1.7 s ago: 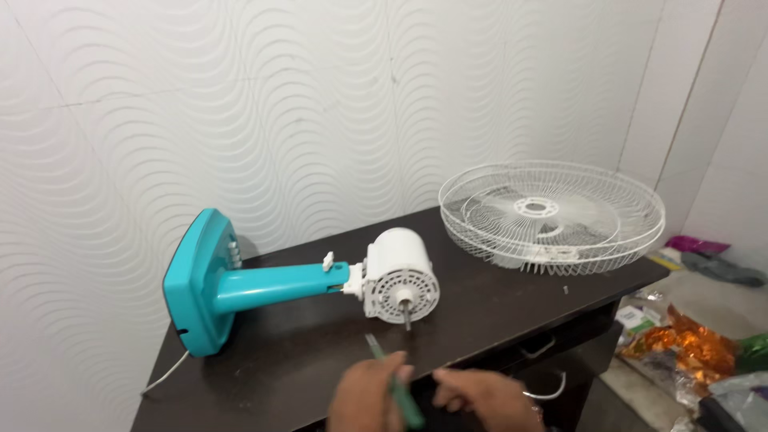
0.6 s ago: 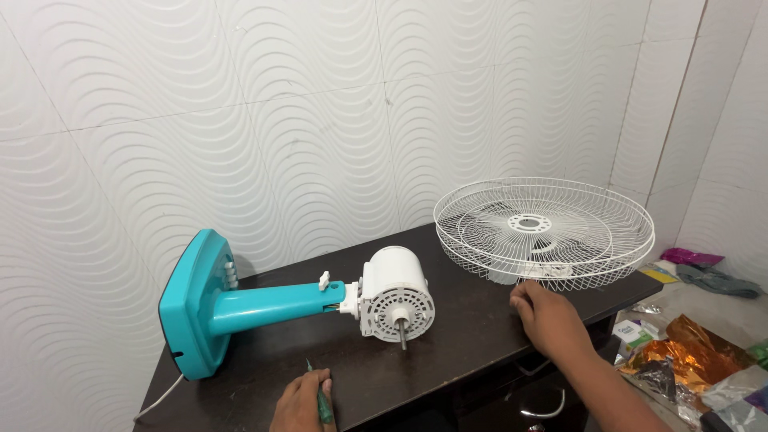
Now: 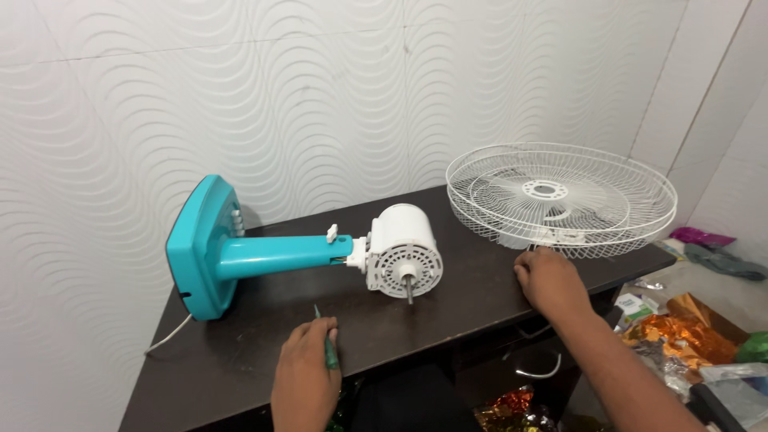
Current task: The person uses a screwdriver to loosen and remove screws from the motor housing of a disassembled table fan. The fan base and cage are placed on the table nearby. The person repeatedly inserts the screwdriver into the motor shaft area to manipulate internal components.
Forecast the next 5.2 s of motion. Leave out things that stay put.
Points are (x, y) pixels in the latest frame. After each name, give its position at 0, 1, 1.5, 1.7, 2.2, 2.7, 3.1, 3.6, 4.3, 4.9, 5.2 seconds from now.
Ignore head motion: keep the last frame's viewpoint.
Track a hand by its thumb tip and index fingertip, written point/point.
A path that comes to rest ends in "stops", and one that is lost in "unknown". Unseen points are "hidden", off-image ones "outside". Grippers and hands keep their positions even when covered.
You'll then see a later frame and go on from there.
green-handled screwdriver: (326, 341) (403, 346) (427, 301) (429, 296) (444, 301) (445, 304) (440, 302) (437, 300) stops
teal fan body with white motor: (302, 251) (302, 251) (302, 251) (302, 257) (302, 277) (297, 282) (296, 287) stops
left hand: (330, 332)/(329, 323) (395, 350)/(397, 311) (382, 263)/(368, 213) (400, 245)/(368, 227) (410, 254)/(376, 219) (408, 280)/(378, 229) (409, 280)/(373, 236) (405, 279)/(369, 237) (401, 257)/(357, 282) stops
right hand: (516, 269)/(519, 265) (433, 351)/(415, 343) (444, 313)/(431, 300) (449, 301)/(432, 293) (443, 304)/(442, 293) (445, 311)/(446, 294) (443, 309)/(444, 291) (438, 309)/(439, 292) (433, 305)/(436, 292) (438, 297)/(447, 297) (429, 298)/(440, 297)

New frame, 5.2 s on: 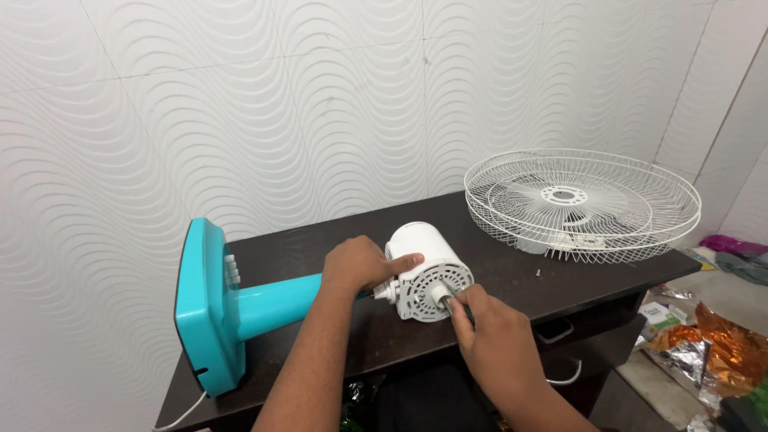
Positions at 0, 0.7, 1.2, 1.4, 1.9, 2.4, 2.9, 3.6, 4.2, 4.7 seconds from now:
left hand: (424, 263)/(380, 284) (425, 262)/(380, 284) (423, 262)/(381, 284) (423, 261)/(381, 283) (423, 260)/(380, 284) (423, 261)/(382, 283) (423, 262)/(381, 283) (419, 268)/(383, 267) (419, 285)/(388, 242) (417, 285)/(389, 248)
right hand: (451, 305)/(462, 304) (462, 304)/(469, 302) (460, 299)/(465, 303) (455, 303)/(458, 295) (469, 293)/(475, 296) (455, 303)/(467, 303) (468, 308)/(471, 297) (453, 312)/(457, 299) (454, 308)/(459, 303) (454, 307)/(457, 297)

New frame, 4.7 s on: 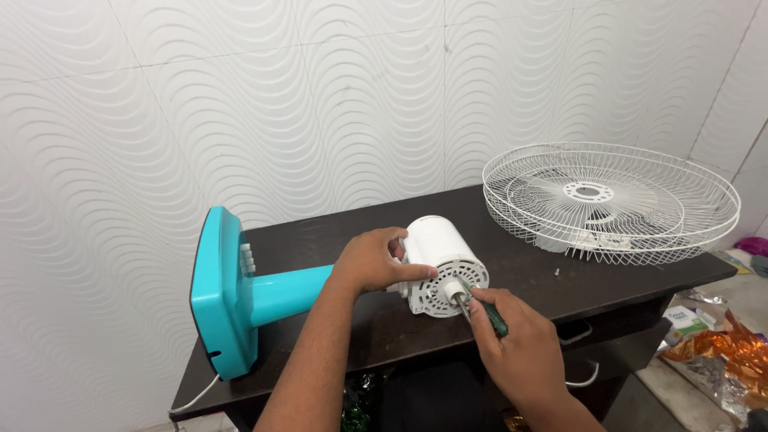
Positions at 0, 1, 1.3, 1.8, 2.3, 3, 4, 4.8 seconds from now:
right hand: (471, 305)/(474, 295) (470, 304)/(480, 301) (470, 305)/(481, 296) (473, 306)/(480, 302) (468, 301)/(478, 295) (468, 291)/(474, 282) (462, 291)/(463, 283) (474, 284)/(477, 286)

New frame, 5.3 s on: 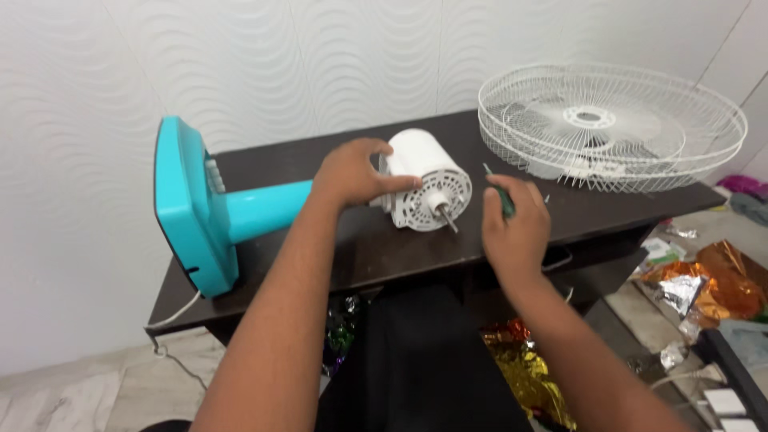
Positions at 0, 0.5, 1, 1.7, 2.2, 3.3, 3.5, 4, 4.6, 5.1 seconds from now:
right hand: (492, 191)/(492, 179) (466, 188)/(461, 178) (466, 185)/(464, 167) (426, 196)/(440, 197) (428, 191)/(438, 196) (429, 194)/(438, 197) (426, 191)/(438, 198) (429, 194)/(439, 195) stops

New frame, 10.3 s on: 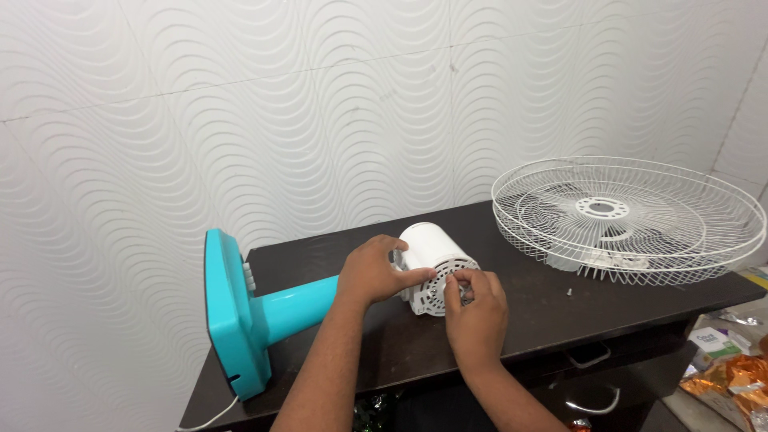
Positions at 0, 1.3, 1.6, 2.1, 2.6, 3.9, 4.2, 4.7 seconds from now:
small silver screw: (451, 275) (462, 270) (480, 277) (577, 299) (575, 295) stops
right hand: (449, 279)/(456, 279) (463, 276)/(463, 264) (480, 279)/(481, 272) (580, 302)/(588, 296) (581, 306)/(590, 296) (583, 303)/(585, 299) (567, 329)/(573, 312) (558, 324)/(566, 301)

